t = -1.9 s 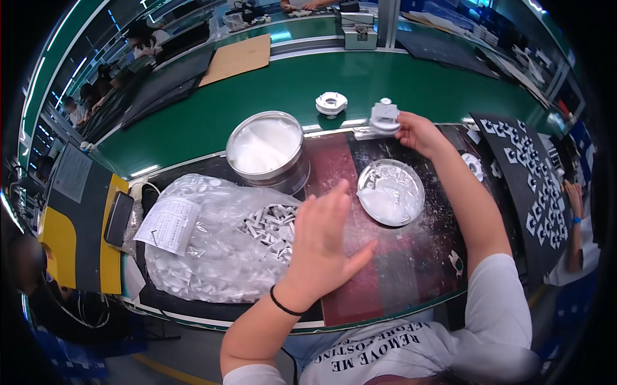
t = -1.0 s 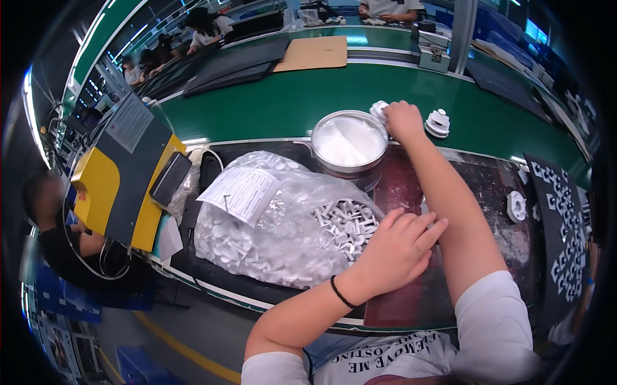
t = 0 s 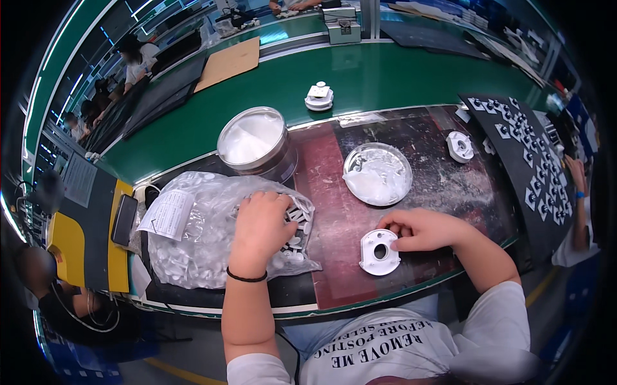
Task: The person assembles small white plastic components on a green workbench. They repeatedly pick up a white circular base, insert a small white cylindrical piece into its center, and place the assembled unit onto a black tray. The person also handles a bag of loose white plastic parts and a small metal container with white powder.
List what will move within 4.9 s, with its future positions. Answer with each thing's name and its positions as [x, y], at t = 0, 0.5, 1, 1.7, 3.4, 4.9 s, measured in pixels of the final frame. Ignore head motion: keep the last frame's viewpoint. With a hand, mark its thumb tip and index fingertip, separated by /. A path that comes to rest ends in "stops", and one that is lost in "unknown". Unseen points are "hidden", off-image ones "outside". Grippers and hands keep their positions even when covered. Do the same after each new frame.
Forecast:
square metal plate with black knob: hidden hidden [504, 134] [422, 176] [380, 252] [382, 250]
left hand: [290, 222]/[287, 208] [290, 222]/[286, 206] [289, 218]/[284, 202] [340, 222]/[339, 200] [373, 276]/[380, 207] [319, 228]/[306, 200]
right hand: [393, 249]/[382, 234] [456, 190]/[451, 181] [498, 134]/[509, 129] [426, 184]/[428, 158] [387, 265]/[391, 244] [406, 235]/[406, 217]

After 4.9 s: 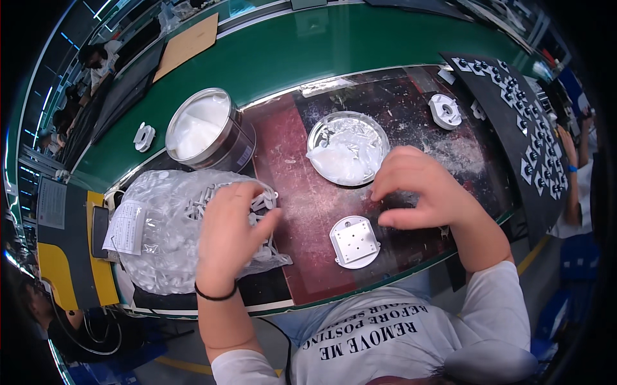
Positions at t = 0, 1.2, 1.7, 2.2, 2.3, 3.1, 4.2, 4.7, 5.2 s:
white plastic pin with round head: hidden [339, 228] [393, 126] [387, 130] [388, 130] [388, 131] [391, 133] [389, 151] [364, 195]
left hand: [283, 219]/[265, 189] [330, 229]/[333, 225] [320, 217]/[323, 197] [318, 219]/[321, 203] [319, 220]/[321, 205] [321, 226]/[322, 211] [324, 229]/[324, 216] [322, 224]/[325, 209] [326, 227]/[351, 195]
right hand: [382, 224]/[381, 202] [356, 226]/[348, 214] [396, 135]/[391, 127] [394, 134]/[386, 129] [394, 134]/[386, 130] [396, 134]/[386, 131] [393, 135]/[386, 132] [383, 151]/[371, 149] [372, 188]/[354, 187]

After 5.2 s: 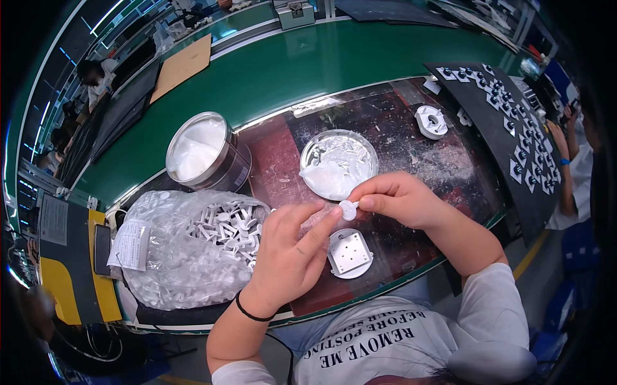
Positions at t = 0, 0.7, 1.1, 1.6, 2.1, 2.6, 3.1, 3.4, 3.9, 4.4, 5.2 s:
white circular plastic base: [349, 254] [346, 256] [345, 256] [345, 256] [346, 256] [336, 239] [275, 85] [263, 93] stops
square metal plate with black knob: [349, 253] [347, 255] [346, 255] [346, 257] [347, 257] [335, 240] [273, 76] [260, 83] stops
white plastic pin with round head: [348, 209] [345, 228] [345, 233] [346, 234] [344, 238] [331, 219] [268, 66] [269, 72] stops
white circular plastic base: [431, 122] [431, 122] [431, 122] [431, 122] [431, 122] [431, 122] [431, 122] [431, 122] [428, 119] [368, 263] [375, 240]
left hand: [320, 240]/[341, 210] [342, 276]/[331, 206] [342, 275]/[330, 200] [344, 280]/[331, 201] [344, 282]/[332, 202] [340, 267]/[305, 190] [334, 244]/[327, 202] [330, 243]/[322, 201] [329, 244]/[326, 203] [347, 284]/[360, 232] [352, 306]/[373, 270]
right hand: [361, 202]/[344, 201] [351, 239]/[342, 229] [352, 238]/[341, 231] [352, 240]/[343, 233] [377, 228]/[361, 220] [357, 212]/[342, 207] [325, 76]/[325, 82] [322, 75]/[325, 79] [422, 127]/[433, 108] [386, 267]/[349, 234] [511, 175]/[531, 168]

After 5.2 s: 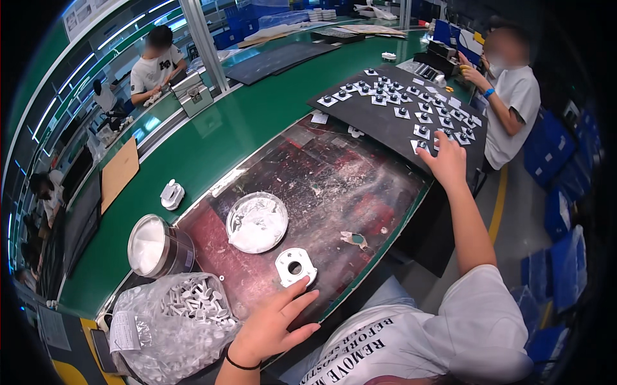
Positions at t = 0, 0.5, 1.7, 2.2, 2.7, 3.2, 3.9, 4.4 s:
square metal plate with black knob: [420, 147] [415, 147] [278, 271] [281, 286] [295, 263] [293, 273] stops
left hand: [314, 329]/[313, 293] [312, 327]/[309, 293] [276, 296]/[276, 285] [268, 289]/[267, 281] [305, 295]/[270, 252] [311, 292]/[274, 246] stops
right hand: [420, 152]/[437, 135] [414, 150]/[423, 129] [291, 283]/[255, 250] [290, 284]/[280, 278] [309, 274]/[302, 259] [312, 283]/[299, 271] stops

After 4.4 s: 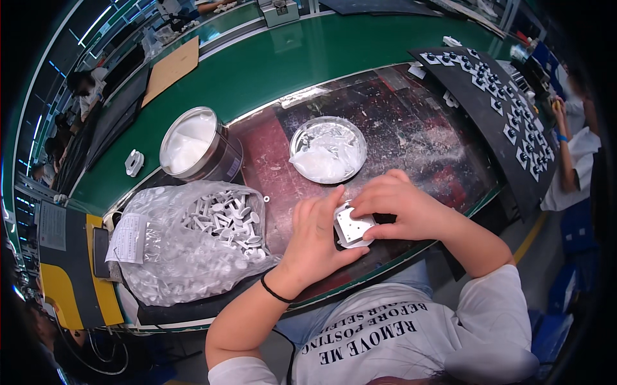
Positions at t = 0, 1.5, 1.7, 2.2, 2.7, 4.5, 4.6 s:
left hand: [359, 249]/[342, 186] [359, 250]/[342, 191] [359, 250]/[341, 191] [359, 251]/[343, 192] [352, 248]/[333, 189] [316, 220]/[312, 192] [317, 221]/[313, 193]
right hand: [369, 239]/[359, 223] [370, 242]/[362, 228] [368, 244]/[359, 228] [363, 244]/[356, 230] [373, 224]/[366, 205] [370, 137]/[369, 130] [369, 141]/[367, 135]

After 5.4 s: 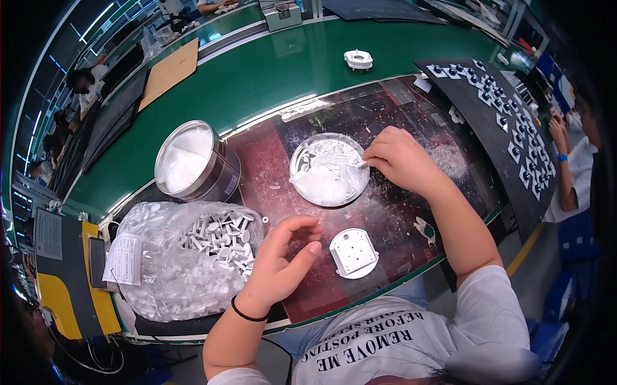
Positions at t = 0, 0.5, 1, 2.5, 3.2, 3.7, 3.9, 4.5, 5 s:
white circular plastic base: [354, 253] [354, 253] [354, 253] [354, 255] [353, 243] [309, 87] stops
square metal plate with black knob: [354, 253] [354, 253] [354, 253] [354, 255] [352, 244] [306, 78] stops
white plastic pin with round head: [360, 163] [359, 160] [354, 161] [353, 231] [342, 226] [304, 69] stops
white circular plastic base: [359, 60] [359, 60] [359, 60] [359, 60] [359, 60] [359, 60] [359, 60] [154, 119] [362, 260]
left hand: [316, 248]/[314, 219] [315, 248]/[313, 219] [317, 248]/[315, 220] [351, 278]/[329, 205] [350, 272]/[312, 211] [339, 256]/[330, 212] [331, 248]/[334, 218] [318, 243]/[319, 226] [252, 222]/[250, 220]
right hand: [372, 163]/[370, 158] [371, 159]/[368, 156] [363, 169]/[351, 165] [357, 237]/[348, 228] [377, 234]/[359, 210] [318, 78]/[317, 78] [324, 67]/[325, 62] [231, 99]/[230, 90] [371, 229]/[359, 234]

